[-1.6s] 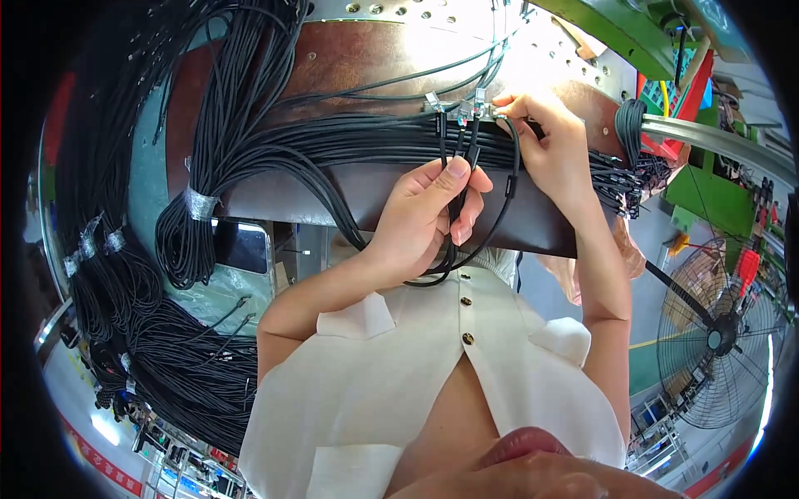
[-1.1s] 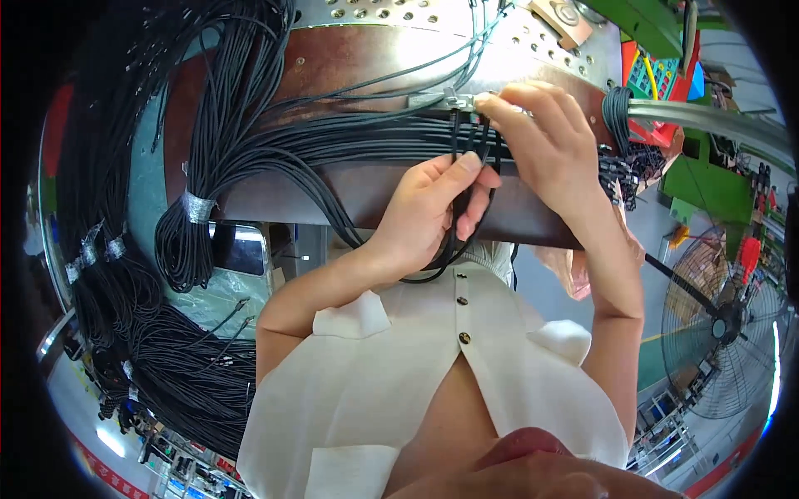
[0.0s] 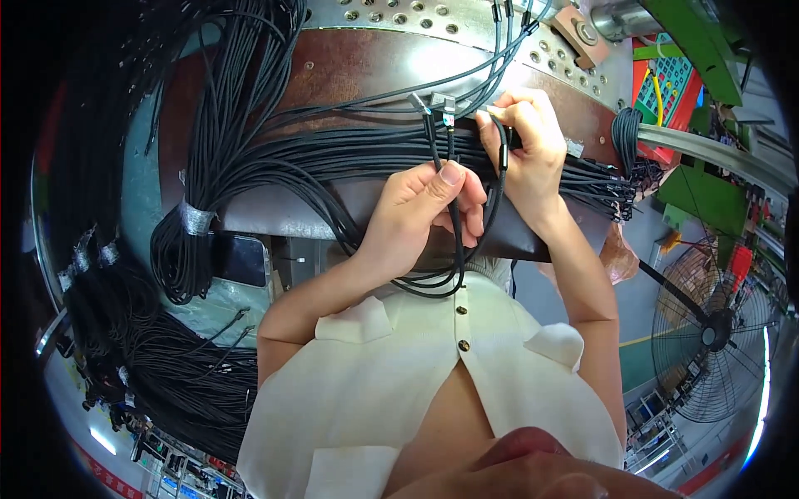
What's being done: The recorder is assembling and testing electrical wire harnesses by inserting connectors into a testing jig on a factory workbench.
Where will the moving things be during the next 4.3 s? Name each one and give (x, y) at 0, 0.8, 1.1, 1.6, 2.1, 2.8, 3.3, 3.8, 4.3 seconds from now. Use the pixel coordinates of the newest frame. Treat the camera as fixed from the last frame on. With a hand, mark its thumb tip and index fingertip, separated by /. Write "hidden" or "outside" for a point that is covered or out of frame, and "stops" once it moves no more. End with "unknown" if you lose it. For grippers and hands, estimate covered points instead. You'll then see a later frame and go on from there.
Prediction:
slotted metal jig bar: (477, 117) (481, 113) (480, 113) (516, 122) (524, 123) (525, 123) (505, 121) stops
bunch of black cables with connectors: (457, 247) (458, 252) (457, 255) (483, 255) (490, 256) (515, 266) (502, 258) (481, 124) (481, 124)
bunch of black cables with connectors: (437, 90) (437, 90) (437, 90) (437, 90) (437, 90) (437, 90) (437, 90) (474, 74) (487, 101)
left hand: (451, 161)/(477, 199) (456, 164)/(480, 205) (460, 167)/(481, 208) (502, 205)/(527, 191) (543, 206)/(558, 228) (529, 222)/(523, 226) (491, 211)/(499, 199) outside/(538, 11) (537, 24)/(548, 59)
right hand: (477, 117)/(494, 117) (485, 106)/(500, 106) (487, 113)/(500, 109) (554, 136)/(559, 123) (556, 155)/(558, 139) (565, 180)/(570, 172) (557, 148)/(561, 143) (589, 68)/(576, 55) outside

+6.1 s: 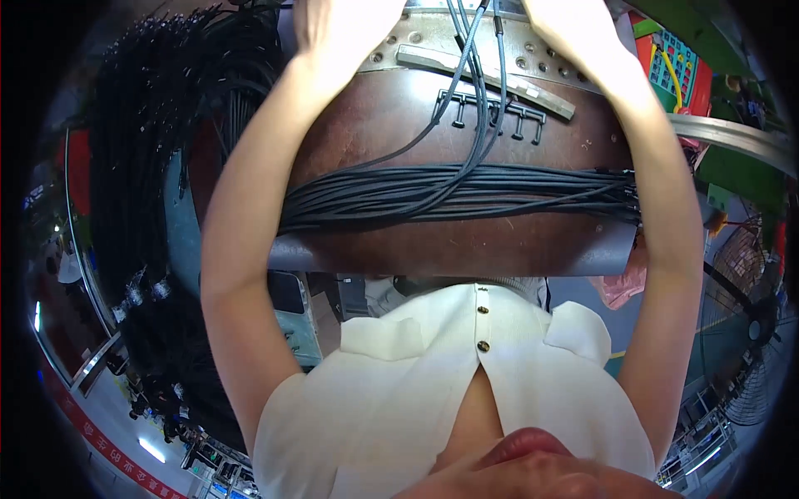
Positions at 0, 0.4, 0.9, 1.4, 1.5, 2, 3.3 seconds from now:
black comb-shaped plastic runner: (489, 112) (489, 112) (489, 112) (489, 112) (489, 112) (489, 112) (642, 242)
left hand: outside outside outside (353, 252)/(355, 245) (355, 250)/(355, 241) (348, 241)/(344, 229) (416, 188)/(425, 170)
right hand: outside outside (546, 10)/outside (572, 256)/(579, 246) (568, 254)/(572, 246) (572, 245)/(576, 233) (667, 244)/(674, 236)

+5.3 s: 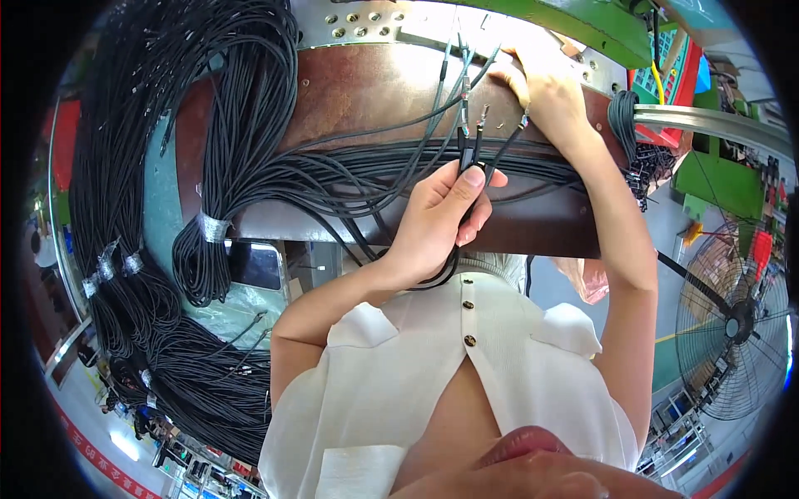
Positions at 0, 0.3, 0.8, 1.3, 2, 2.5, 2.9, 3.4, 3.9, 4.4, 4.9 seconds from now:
slotted metal jig bar: (481, 52) (500, 89) (502, 130) (502, 129) (497, 129) (511, 136) (516, 128) (520, 137) (512, 132) (513, 130) (520, 136)
bunch of black cables with connectors: (427, 127) (427, 127) (427, 127) (427, 127) (427, 127) (427, 127) (427, 127) (427, 127) (427, 127) (461, 123) (453, 110)
bunch of black cables with connectors: (462, 206) (464, 205) (466, 234) (470, 234) (493, 228) (499, 241) (502, 244) (517, 249) (507, 242) stops
left hand: (475, 166)/(501, 177) (481, 167)/(507, 174) (475, 183)/(501, 195) (485, 181)/(510, 197) (481, 164)/(514, 186) (512, 181)/(537, 201) (493, 155)/(530, 175) (542, 209)/(548, 247) (434, 50)/(451, 56) (510, 0)/(526, 16) outside
right hand: (502, 80)/(515, 65) (528, 98)/(526, 79) (506, 139)/(501, 133) (513, 136)/(512, 125) (526, 133)/(518, 120) (543, 144)/(539, 132) (550, 132)/(542, 122) (576, 151)/(570, 133) (564, 144)/(567, 134) (571, 145)/(568, 137) outside

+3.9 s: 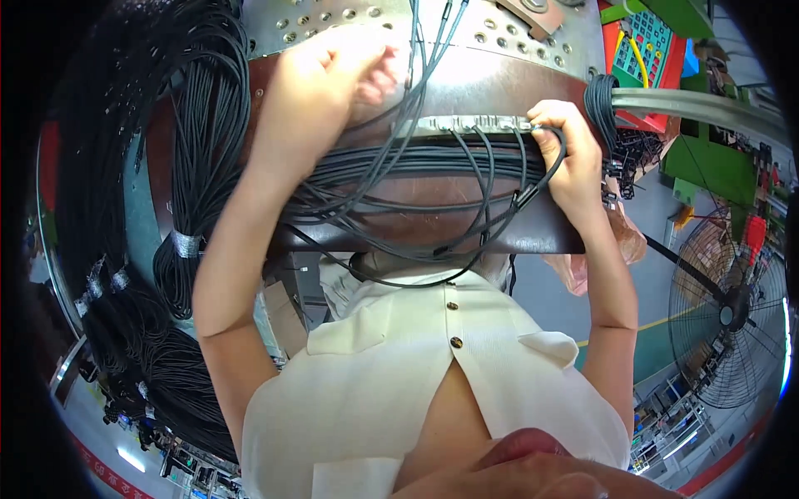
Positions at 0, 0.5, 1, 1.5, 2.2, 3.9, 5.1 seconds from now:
slotted metal jig bar: hidden hidden hidden (434, 32) (457, 53) stops
bunch of black cables with connectors: (397, 140) (421, 122) (402, 108) (195, 169) hidden hidden hidden
bunch of black cables with connectors: (474, 240) (474, 240) (474, 240) (474, 240) (420, 109) (363, 115) (363, 115)
black comb-shaped plastic runner: hidden hidden hidden (435, 40) (450, 52) stops
left hand: (375, 47)/(397, 50) outside outside (102, 136)/(129, 125) outside (329, 263)/(336, 252) (480, 276)/(493, 214)
right hand: (534, 132)/(536, 122) (542, 133)/(537, 125) outside (471, 45)/(468, 21) outside (541, 244)/(551, 231) (508, 107)/(527, 74)

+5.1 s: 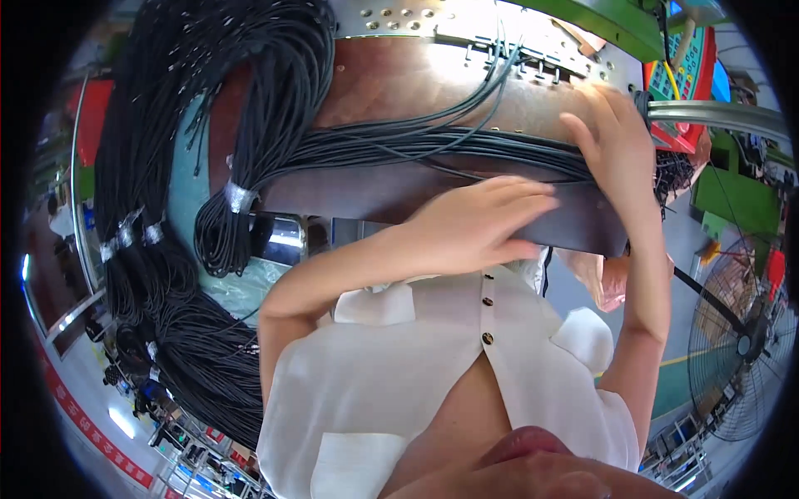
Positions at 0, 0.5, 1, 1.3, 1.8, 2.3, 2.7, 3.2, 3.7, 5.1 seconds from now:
slotted metal jig bar: (514, 52) (514, 52) (514, 52) (514, 52) (514, 52) (526, 132) (513, 132) (515, 131) (520, 127) (523, 129)
bunch of black cables with connectors: hidden hidden (545, 152) (604, 195) (502, 181) (492, 198) (481, 206) (475, 221) (479, 221) (488, 230)
black comb-shaped plastic runner: (522, 62) (550, 63) (639, 235) hidden hidden hidden hidden hidden hidden hidden
left hand: (533, 260)/(550, 204) (438, 148)/(447, 120) (537, 179)/(508, 173) (619, 210)/(609, 219) (520, 167)/(538, 168) (509, 150)/(528, 158) (481, 142)/(513, 146) (462, 129)/(499, 134) (492, 134)/(512, 152) (506, 146)/(511, 178)
right hand: (568, 115)/(586, 88) (564, 70)/(581, 76) (634, 243)/(655, 231) (664, 243)/(649, 202) (568, 133)/(513, 142) (548, 137)/(545, 115) (526, 136)/(522, 124) (514, 138)/(511, 126) (535, 144)/(538, 125) (533, 157)/(532, 140)

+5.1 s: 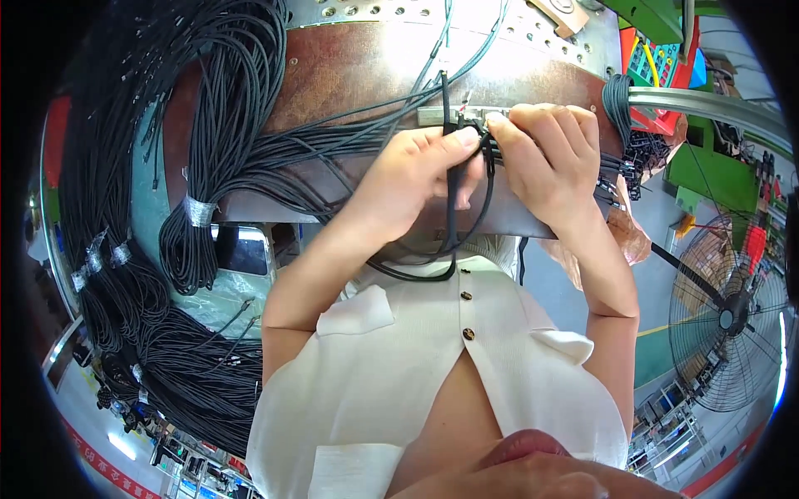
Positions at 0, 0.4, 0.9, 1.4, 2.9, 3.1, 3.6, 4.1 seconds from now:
slotted metal jig bar: (489, 116) (491, 116) (491, 114) (506, 113) stops
bunch of black cables with connectors: (406, 106) (406, 106) (406, 106) (406, 106) (425, 89) (457, 67) (463, 124) hidden
bunch of black cables with connectors: (457, 225) (459, 222) (471, 217) (485, 221) stops
left hand: (471, 136)/(478, 171) (448, 141)/(457, 164) (477, 133)/(504, 178) (464, 128)/(471, 140) outside outside (496, 45)/(504, 66) (236, 58)/(265, 59)
right hand: (501, 146)/(500, 128) (535, 102)/(533, 92) (502, 119)/(504, 108) (544, 117)/(548, 104) (554, 104)/(549, 89) outside outside (517, 110)/(523, 82)

